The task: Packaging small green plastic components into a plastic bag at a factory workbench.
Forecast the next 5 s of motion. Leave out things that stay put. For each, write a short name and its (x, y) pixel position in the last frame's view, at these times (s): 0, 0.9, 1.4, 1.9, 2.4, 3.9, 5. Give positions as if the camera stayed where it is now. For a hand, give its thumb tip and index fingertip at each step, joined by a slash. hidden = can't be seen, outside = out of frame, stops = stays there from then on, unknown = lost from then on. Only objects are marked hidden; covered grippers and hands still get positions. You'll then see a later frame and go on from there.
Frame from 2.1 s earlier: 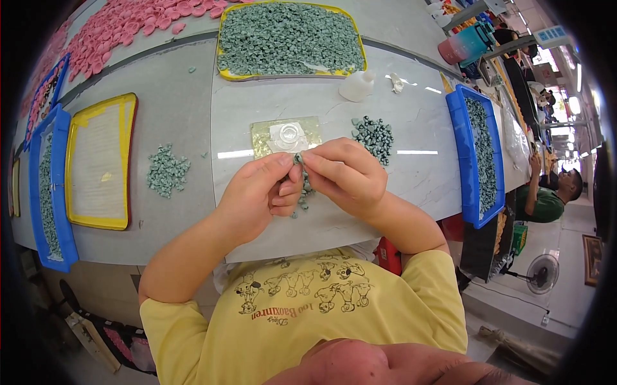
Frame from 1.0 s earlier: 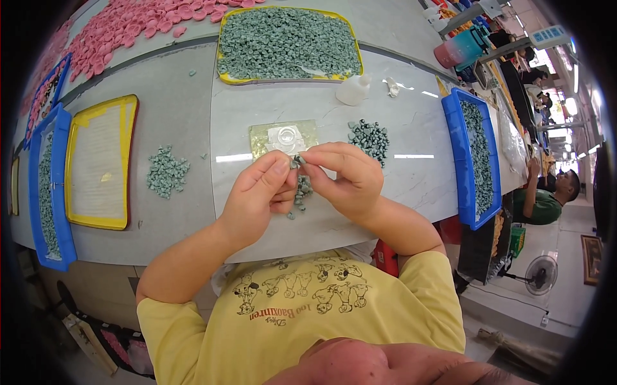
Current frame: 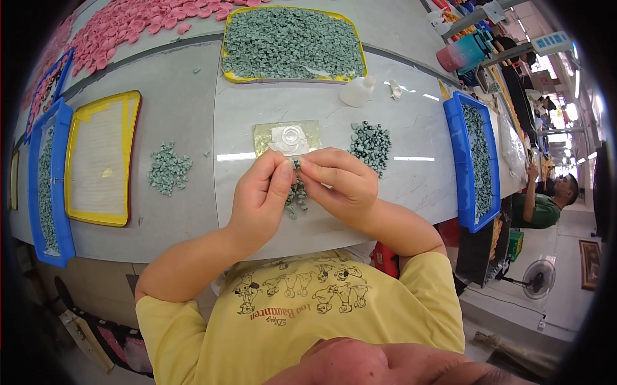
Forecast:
small green plastic piece: hidden hidden hidden hidden (303, 157) (282, 126) (266, 142)
left hand: (287, 167)/(290, 178) (298, 162)/(299, 171) (310, 159)/(307, 173) (299, 136)/(317, 138) (295, 150)/(307, 153) (243, 129)/(253, 136) (259, 127)/(250, 161)
right hand: (304, 173)/(303, 163) (314, 166)/(308, 151) (344, 139)/(337, 126) (369, 124)/(368, 117) (316, 161)/(308, 148) (290, 132)/(288, 126) (283, 155)/(274, 136)

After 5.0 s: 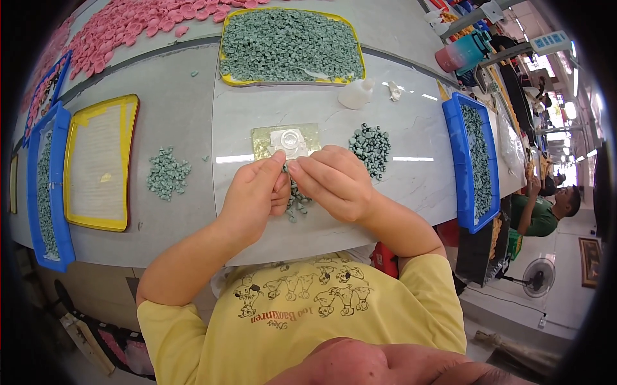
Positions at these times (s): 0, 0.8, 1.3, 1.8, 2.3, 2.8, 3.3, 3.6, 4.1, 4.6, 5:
small green plastic piece: hidden hidden hidden (281, 197) (284, 186) (291, 158) (282, 164) (294, 172) (280, 172) (261, 182) hidden
left hand: (279, 152)/(272, 186) (291, 183)/(297, 203) (286, 163)/(295, 170) (272, 191)/(286, 197) (275, 182)/(282, 194) (255, 163)/(267, 156) (247, 170)/(255, 183) (269, 170)/(276, 195) (271, 157)/(272, 186) (251, 165)/(258, 189) (283, 182)/(272, 206)
right hand: (304, 179)/(297, 164) (370, 143)/(363, 136) (357, 153)/(352, 146) (288, 201)/(279, 187) (295, 192)/(289, 183) (313, 174)/(298, 160) (291, 171)/(289, 159) (301, 173)/(300, 172) (293, 182)/(290, 174) (276, 194)/(268, 186) (343, 146)/(334, 137)

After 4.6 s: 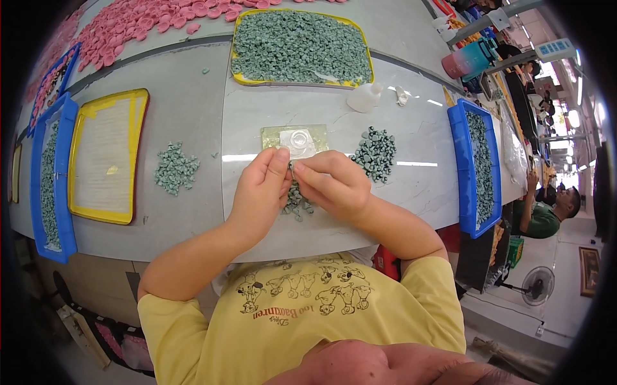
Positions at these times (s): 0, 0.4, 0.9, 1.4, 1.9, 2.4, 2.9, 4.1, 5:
small green plastic piece: hidden hidden hidden hidden hidden hidden hidden (410, 137) (395, 135)
left hand: (284, 150)/(288, 173) (311, 168)/(298, 189) (319, 153)/(324, 147) (353, 149)/(362, 159) (379, 159)/(376, 173) (406, 178)/(407, 179) (439, 202)/(435, 199) (374, 130)/(377, 140) (373, 142)/(370, 144)
right hand: (303, 179)/(299, 169) (362, 139)/(355, 131) (378, 153)/(379, 148) (394, 143)/(390, 132) (394, 164)/(398, 154) (419, 186)/(421, 173) (451, 210)/(458, 199) (416, 154)/(422, 142) (401, 151)/(402, 137)

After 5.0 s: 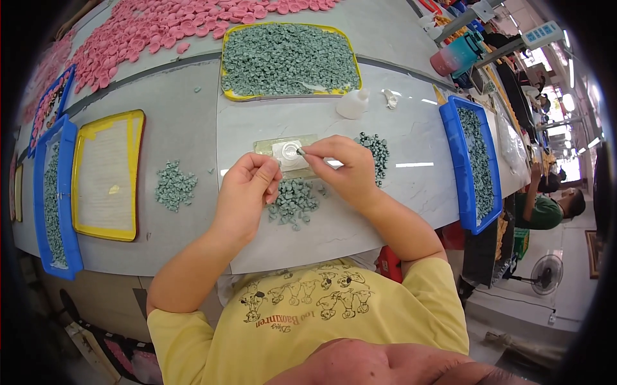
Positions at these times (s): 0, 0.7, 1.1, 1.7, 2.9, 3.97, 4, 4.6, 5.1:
small green plastic piece: (300, 151) (294, 166) (289, 177) (275, 183) hidden hidden hidden hidden hidden
left hand: (273, 161)/(274, 164) (277, 163)/(277, 184) (279, 167)/(270, 190) (268, 169)/(270, 194) (322, 186)/(326, 175) (340, 190)/(342, 186) (340, 190)/(342, 187) (338, 192)/(341, 179) (317, 183)/(312, 161)
right hand: (310, 165)/(305, 151) (303, 171)/(301, 165) (301, 184)/(298, 175) (285, 190)/(281, 183) (357, 178)/(349, 168) (363, 207)/(368, 196) (363, 207)/(368, 196) (364, 204)/(370, 191) (352, 186)/(356, 173)

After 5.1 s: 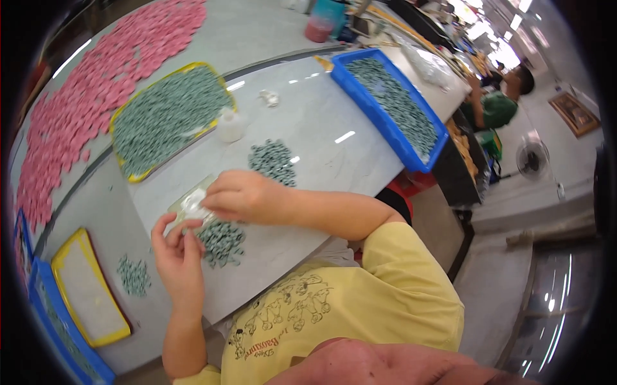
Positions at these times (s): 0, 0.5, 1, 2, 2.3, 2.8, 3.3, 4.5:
small green plastic piece: hidden (167, 215) (158, 223) (160, 231) (160, 240) (157, 245) (157, 250) (162, 240)
left hand: (187, 232)/(176, 215) (150, 240)/(149, 230) (139, 241)/(144, 242) (147, 239)/(163, 248) (148, 239)/(162, 250) (147, 241)/(160, 254) (149, 252)/(156, 257) (158, 248)/(164, 252)
right hand: (217, 218)/(205, 209) (189, 217)/(170, 214) (180, 227)/(160, 222) (164, 229)/(165, 228) (172, 242)/(160, 237) (173, 249)/(157, 249) (168, 250)/(153, 249) (172, 240)/(161, 238)

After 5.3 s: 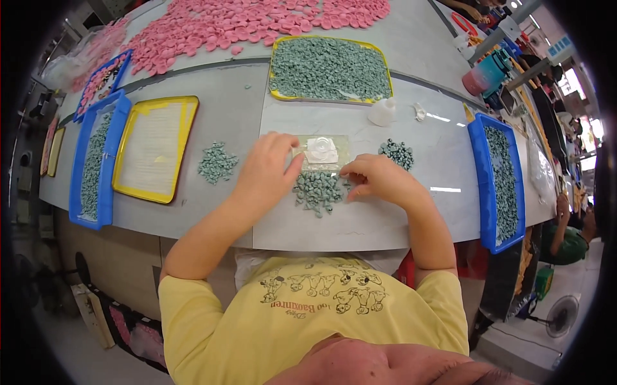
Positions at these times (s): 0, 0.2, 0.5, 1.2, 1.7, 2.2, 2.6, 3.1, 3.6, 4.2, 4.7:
handful of green plastic pieces: (217, 163) (217, 163) (217, 163) hidden hidden hidden (250, 131) (272, 146) (294, 172) (295, 177) (296, 181)
small green plastic piece: hidden hidden hidden hidden hidden hidden hidden hidden (339, 142) (325, 150) (340, 154)
left hand: (302, 158)/(296, 146) (272, 169)/(260, 135) (264, 176)/(256, 141) (275, 149)/(273, 144) (291, 147)/(279, 147) (294, 121)/(284, 132) (288, 115)/(291, 123) (289, 122)/(295, 124) (309, 134)/(320, 136) (321, 147)/(326, 154) (329, 147)/(336, 153)
right hand: (352, 195)/(349, 176) (357, 202)/(351, 179) (364, 206)/(360, 183) (394, 165)/(393, 154) (407, 164)/(408, 158) (412, 169)/(410, 165) (410, 156)/(406, 148) (369, 137)/(359, 131) (340, 146)/(338, 135) (336, 159)/(332, 148) (351, 160)/(350, 148)

